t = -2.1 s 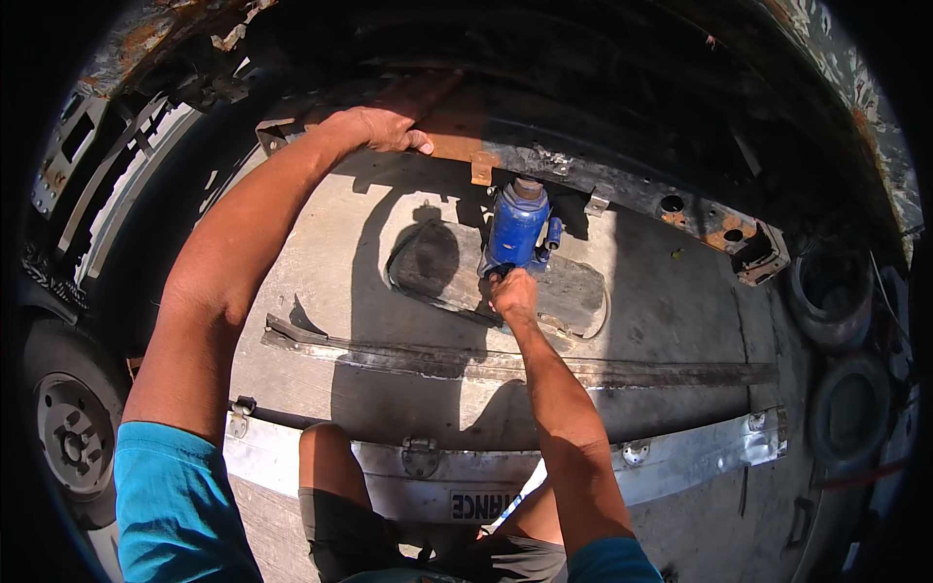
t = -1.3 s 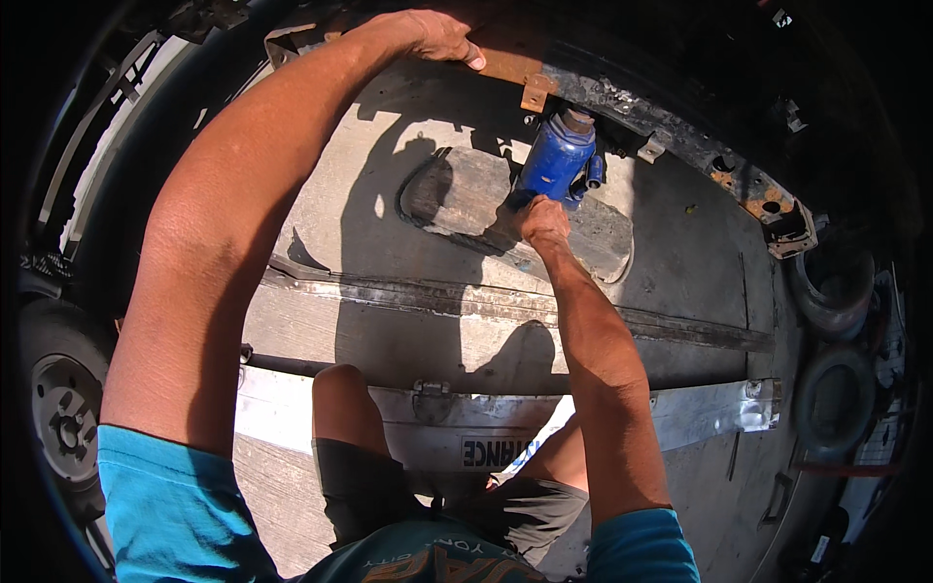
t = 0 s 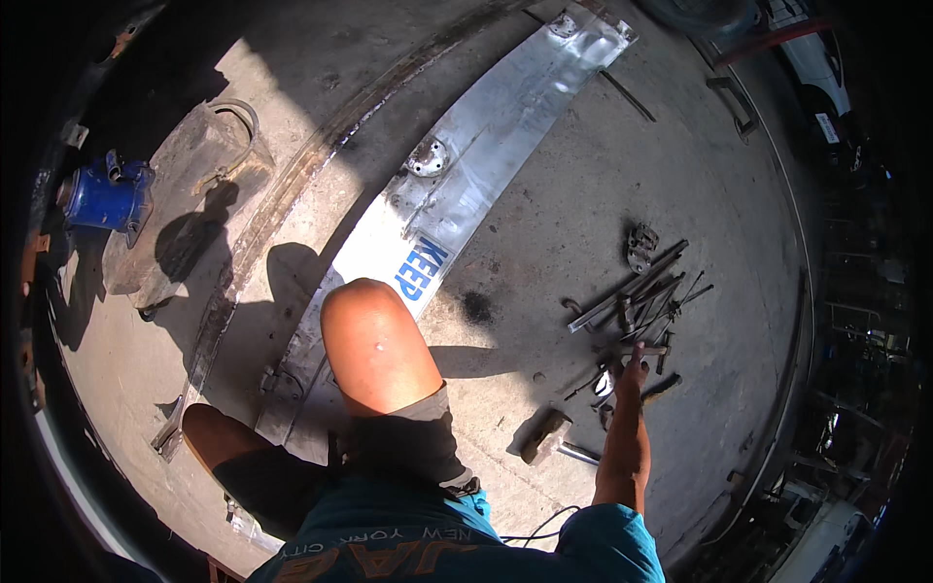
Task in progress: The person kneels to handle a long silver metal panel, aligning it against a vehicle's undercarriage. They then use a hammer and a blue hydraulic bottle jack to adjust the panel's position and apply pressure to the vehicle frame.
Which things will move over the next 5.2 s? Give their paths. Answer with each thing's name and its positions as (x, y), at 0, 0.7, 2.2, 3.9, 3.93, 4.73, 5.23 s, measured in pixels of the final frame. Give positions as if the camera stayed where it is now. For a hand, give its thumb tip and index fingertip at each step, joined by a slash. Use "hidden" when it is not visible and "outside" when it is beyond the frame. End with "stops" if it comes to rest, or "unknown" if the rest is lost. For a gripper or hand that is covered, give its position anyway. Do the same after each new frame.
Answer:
wooden-handled hammer: (641, 353) (670, 223) (172, 216) (171, 218) (171, 215) (157, 225) (158, 221)
right hand: (648, 350)/(637, 361) (614, 245)/(610, 223) (176, 239)/(192, 192) (187, 235)/(190, 189) (186, 235)/(190, 190) (181, 242)/(172, 196) (186, 237)/(172, 194)

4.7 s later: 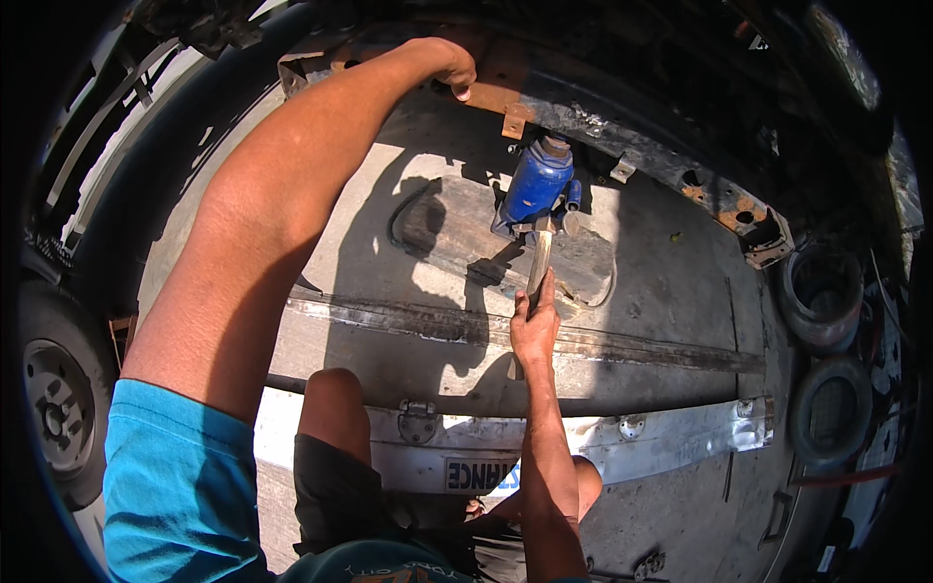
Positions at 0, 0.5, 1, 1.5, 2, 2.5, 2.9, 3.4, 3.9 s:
wooden-handled hammer: (538, 273) (538, 269) (459, 376) (475, 382) stops
right hand: (526, 299)/(555, 270) (527, 299)/(554, 266) (466, 392)/(459, 365) (529, 235)/(505, 245) (519, 231)/(515, 232) (516, 231)/(511, 235) (514, 233)/(515, 251) (590, 231)/(576, 239) (580, 173)/(558, 176)

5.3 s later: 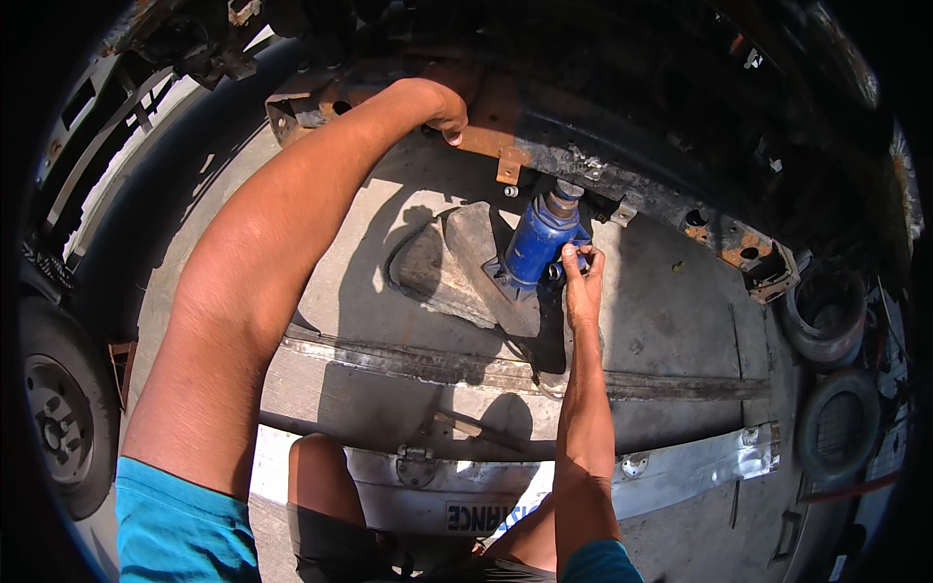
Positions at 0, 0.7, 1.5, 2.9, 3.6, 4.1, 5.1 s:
blue hydraulic bottle jack: (541, 240) (540, 244) (530, 258) (509, 316) (502, 385) (586, 452) hidden
left hand: (455, 146)/(443, 125) (458, 131)/(467, 90) (443, 128)/(447, 90) (540, 348)/(487, 281) (520, 413)/(484, 348) (597, 492)/(571, 404) outside/(344, 551)
right hand: (566, 245)/(581, 249) (541, 273)/(569, 262) (528, 292)/(559, 281) (538, 289)/(529, 314) (507, 364)/(525, 394) (603, 472)/(614, 497) unknown

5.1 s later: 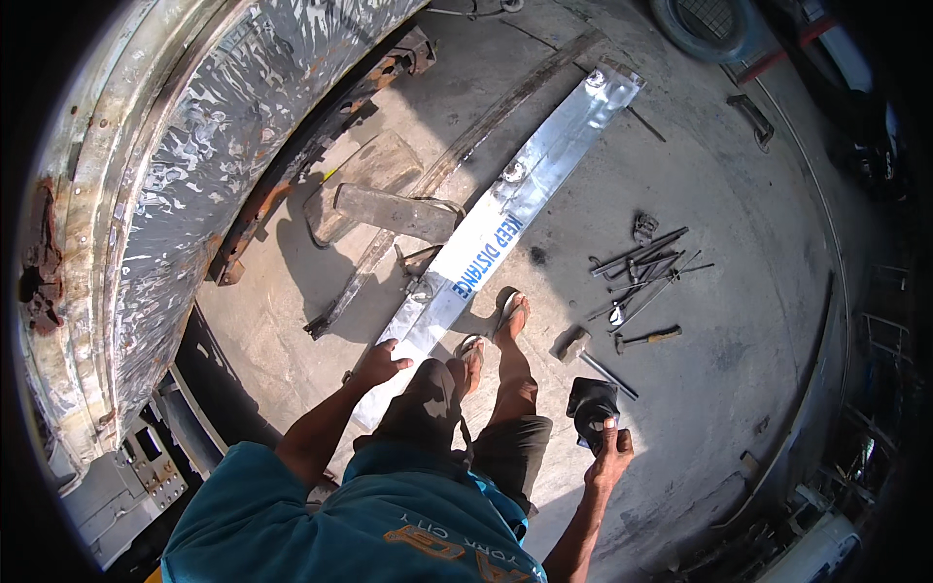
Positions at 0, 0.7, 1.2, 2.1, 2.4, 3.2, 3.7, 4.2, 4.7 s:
blue hydraulic bottle jack: (595, 414) (567, 480) (593, 511) (681, 508) (716, 505) (739, 475) stops
left hand: (412, 363)/(394, 343) (349, 362)/(338, 347) (575, 260)/(564, 252) (865, 384)/(867, 369) (853, 384)/(856, 371) (789, 453)/(789, 446) (751, 476)/(749, 470) (742, 501)/(738, 497) (732, 491)/(729, 485)
right hand: (612, 419)/(610, 444) (597, 504)/(578, 491) (607, 531)/(593, 515) (666, 553)/(664, 523) (706, 536)/(706, 513) (736, 489)/(733, 479) (725, 489)/(723, 483) (737, 483)/(730, 483) (743, 466)/(737, 471)

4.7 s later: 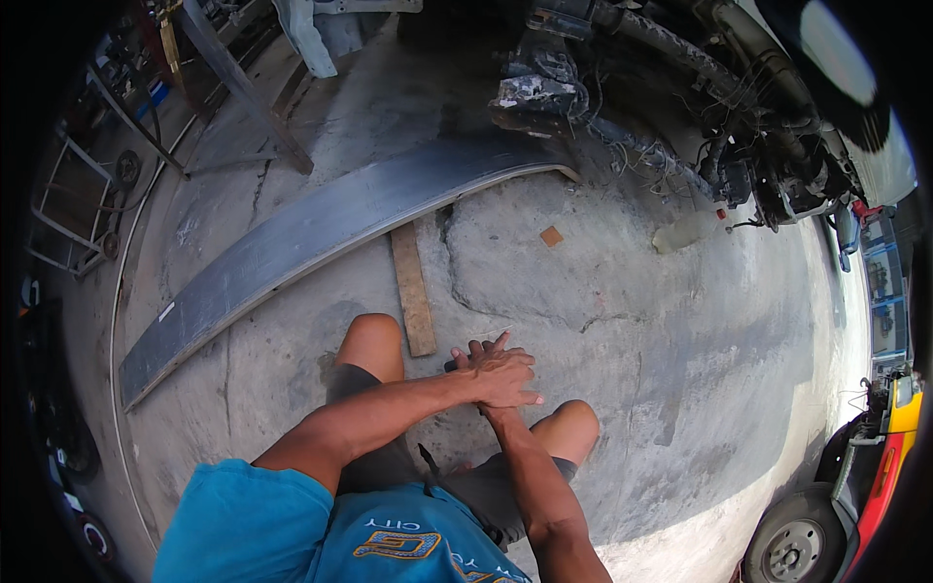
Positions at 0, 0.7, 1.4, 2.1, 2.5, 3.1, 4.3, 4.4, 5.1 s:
blue hydraulic bottle jack: (478, 379) (487, 369) (492, 371) (496, 380) (473, 375) (490, 385) (491, 395) (493, 395) (493, 388)
left hand: (538, 402)/(523, 381) (517, 403)/(509, 394) (502, 406)/(498, 398) (511, 393)/(511, 385) (528, 379)/(531, 356) (467, 401)/(500, 361) (481, 408)/(506, 374) stops
right hand: (451, 360)/(471, 348) (439, 375)/(464, 349) (437, 372)/(462, 346) (444, 363)/(468, 339) (464, 357)/(476, 341) (570, 335)/(561, 333) (479, 397)/(510, 388) (487, 396)/(513, 388) (480, 386)/(514, 385)

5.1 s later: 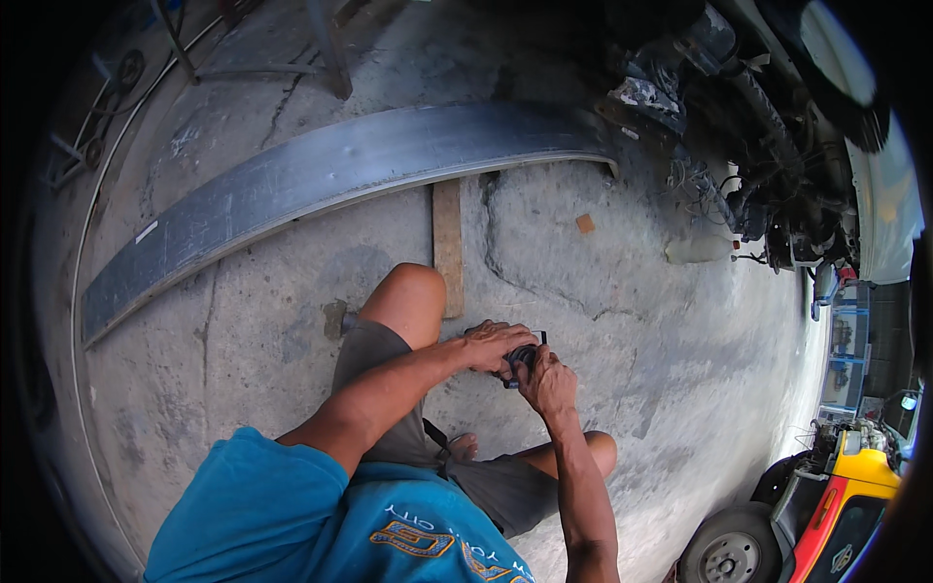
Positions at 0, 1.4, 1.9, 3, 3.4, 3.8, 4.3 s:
blue hydraulic bottle jack: (520, 361) (519, 363) (519, 360) (518, 361) (531, 306) (515, 178) (526, 120)
left hand: (503, 374)/(534, 343) (501, 377)/(532, 343) (502, 374)/(531, 342) (506, 379)/(524, 329) (533, 323)/(533, 259) (521, 196)/(504, 126) (540, 121)/(534, 77)
right hand: (514, 359)/(542, 361) (518, 358)/(542, 358) (509, 371)/(549, 360) (512, 381)/(527, 364) (545, 328)/(562, 317) (531, 198)/(545, 178) (539, 133)/(553, 124)

